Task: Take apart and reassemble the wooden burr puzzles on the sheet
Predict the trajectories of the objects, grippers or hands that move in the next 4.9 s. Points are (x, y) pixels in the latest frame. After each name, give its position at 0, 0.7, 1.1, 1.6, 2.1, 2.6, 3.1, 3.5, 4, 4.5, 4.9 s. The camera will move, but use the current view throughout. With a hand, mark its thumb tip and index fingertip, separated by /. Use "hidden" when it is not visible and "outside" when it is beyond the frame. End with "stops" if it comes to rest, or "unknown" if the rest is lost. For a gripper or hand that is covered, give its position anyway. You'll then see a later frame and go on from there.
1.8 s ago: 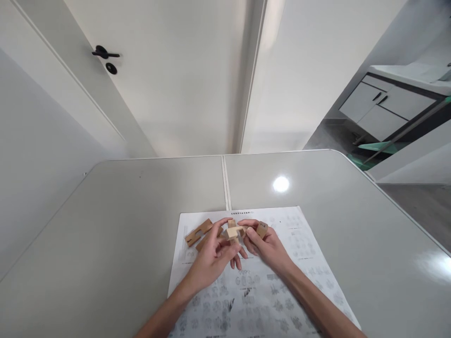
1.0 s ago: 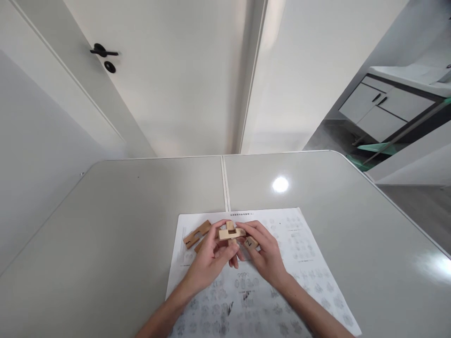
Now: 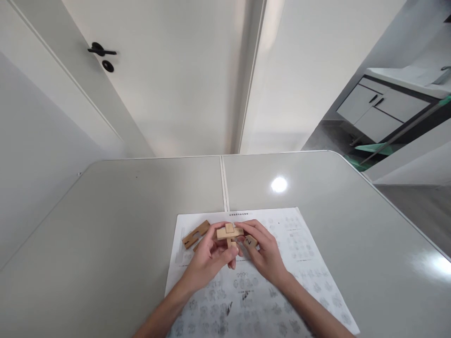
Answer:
light wooden square-bar burr puzzle: (230, 233) (222, 227) (221, 226) (220, 226) (225, 230) (228, 235) stops
darker notched wooden bar: (250, 242) (265, 221) (254, 230) (242, 228) (240, 232) (236, 234) (237, 237) stops
left hand: (238, 245)/(233, 230) (231, 235)/(222, 220) (232, 236)/(222, 219) (233, 241)/(217, 216) (236, 246)/(222, 220) (241, 252)/(231, 224) (241, 256)/(231, 227) (241, 258)/(231, 230) (235, 251)/(228, 228) (230, 246)/(231, 229) (227, 243)/(230, 228)
right hand: (245, 238)/(234, 225) (253, 218)/(247, 218) (258, 217)/(247, 227) (251, 227)/(248, 226) (244, 237)/(241, 230) (241, 241)/(237, 233) (242, 241)/(237, 233) (242, 244)/(236, 235) (236, 244)/(233, 235) (232, 247)/(236, 238) (232, 244)/(234, 236)

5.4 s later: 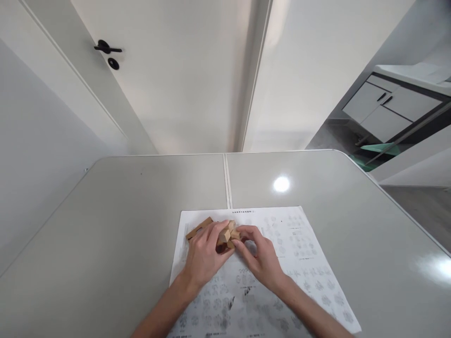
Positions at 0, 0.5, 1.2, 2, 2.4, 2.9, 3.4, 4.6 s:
light wooden square-bar burr puzzle: (229, 235) (233, 236) (248, 215) (287, 201) (286, 204) stops
darker notched wooden bar: (235, 236) (238, 234) (251, 214) hidden hidden hidden hidden hidden
flat notched wooden piece: (199, 229) (199, 229) (199, 229) (199, 229) (199, 229) (202, 224) (204, 220) (216, 239)
flat wooden piece with closed slot: (221, 249) (221, 249) (221, 249) (221, 249) (221, 249) (217, 250) (225, 239) (227, 238)
left hand: (231, 240)/(229, 223) (243, 254)/(233, 225) (233, 239)/(224, 214) (201, 216)/(201, 211) (207, 224)/(199, 226) (206, 223)/(202, 232) (202, 218)/(211, 222) (212, 230)/(214, 240)
right hand: (237, 241)/(236, 232) (243, 233)/(239, 236) (256, 214)/(254, 225) (285, 201)/(287, 203) (265, 209)/(265, 216) (214, 269)/(220, 229) (224, 253)/(227, 223) (229, 262)/(231, 225)

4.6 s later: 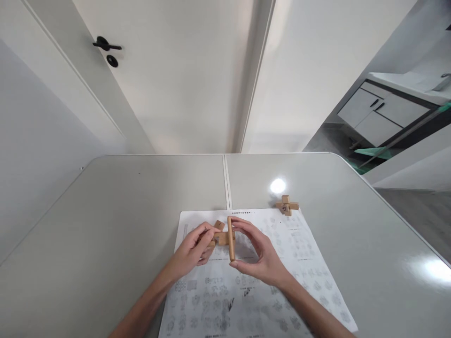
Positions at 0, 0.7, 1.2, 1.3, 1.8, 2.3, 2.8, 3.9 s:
flat notched wooden piece: (223, 238) (224, 238) (225, 240) (226, 239) (228, 243) (229, 243) (227, 249) (207, 224)
flat wooden piece with closed slot: (231, 238) (229, 239) (229, 240) (227, 240) (226, 245) (227, 245) (226, 250) (208, 221)
left hand: (213, 230)/(215, 241) (214, 230)/(214, 241) (215, 231)/(217, 242) (216, 232)/(217, 243) (219, 234)/(214, 244) (220, 236)/(216, 244) (223, 244)/(230, 246) (203, 222)/(209, 228)
right hand: (230, 262)/(232, 226) (230, 266)/(231, 224) (229, 268)/(228, 226) (228, 268)/(228, 226) (226, 270)/(226, 228) (230, 270)/(227, 229) (233, 277)/(226, 232) (225, 263)/(227, 224)

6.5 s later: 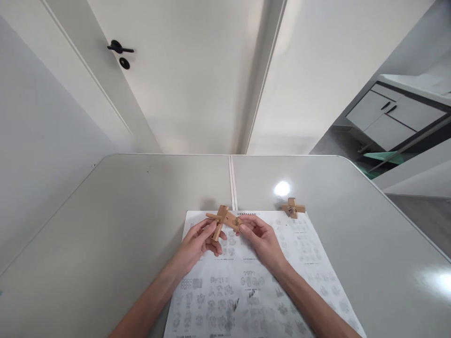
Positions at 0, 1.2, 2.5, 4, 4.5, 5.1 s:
flat notched wooden piece: (219, 223) (226, 226) (223, 232) (276, 199) stops
flat wooden piece with closed slot: (215, 217) (225, 220) (225, 232) (273, 201) stops
flat notched wooden piece: (231, 221) (231, 225) (228, 234) (276, 202) stops
left hand: (217, 222)/(222, 228) (225, 231)/(229, 242) (217, 225)/(221, 214) (207, 215)/(211, 220) (196, 208)/(194, 210) (184, 191)/(184, 193)
right hand: (241, 226)/(238, 220) (239, 230)/(238, 224) (232, 238)/(238, 239) (267, 206)/(262, 213) (250, 219)/(248, 233) (260, 222)/(260, 234)

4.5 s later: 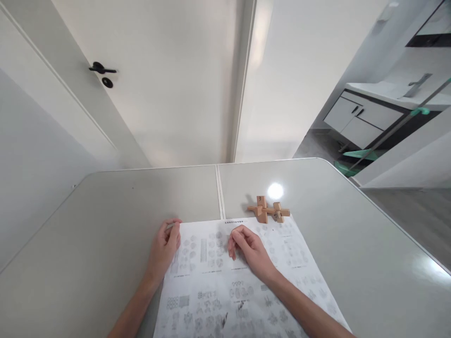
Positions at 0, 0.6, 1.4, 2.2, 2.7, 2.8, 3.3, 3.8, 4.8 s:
left hand: (182, 224)/(181, 226) (171, 207)/(171, 209) (176, 210)/(176, 211) stops
right hand: (235, 231)/(235, 244) (246, 232)/(248, 244) (249, 229)/(251, 241) (267, 213)/(270, 235) (279, 206)/(281, 226) (279, 205)/(280, 226) (280, 206)/(281, 226) (281, 207)/(284, 225) (283, 208)/(282, 219)

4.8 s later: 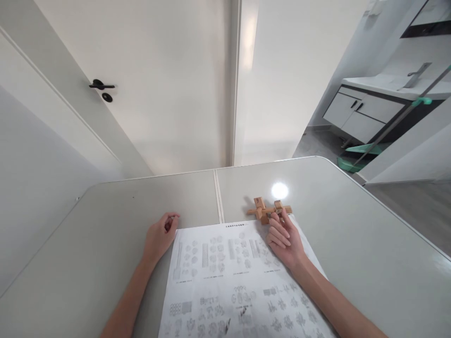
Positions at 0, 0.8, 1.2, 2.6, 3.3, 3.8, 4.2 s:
light wooden square-bar burr puzzle: (280, 210) (281, 210) (279, 211) (238, 257) (234, 256) stops
left hand: (176, 218)/(178, 220) (176, 219)/(178, 220) (177, 219)/(178, 220) (248, 288)/(242, 240) (242, 282)/(239, 243) (242, 278)/(237, 242) (242, 273)/(236, 241)
right hand: (282, 210)/(281, 222) (283, 211)/(282, 224) (275, 214)/(268, 231) (241, 264)/(250, 273) (236, 262)/(240, 272) (237, 260)/(234, 256) (237, 256)/(238, 254)

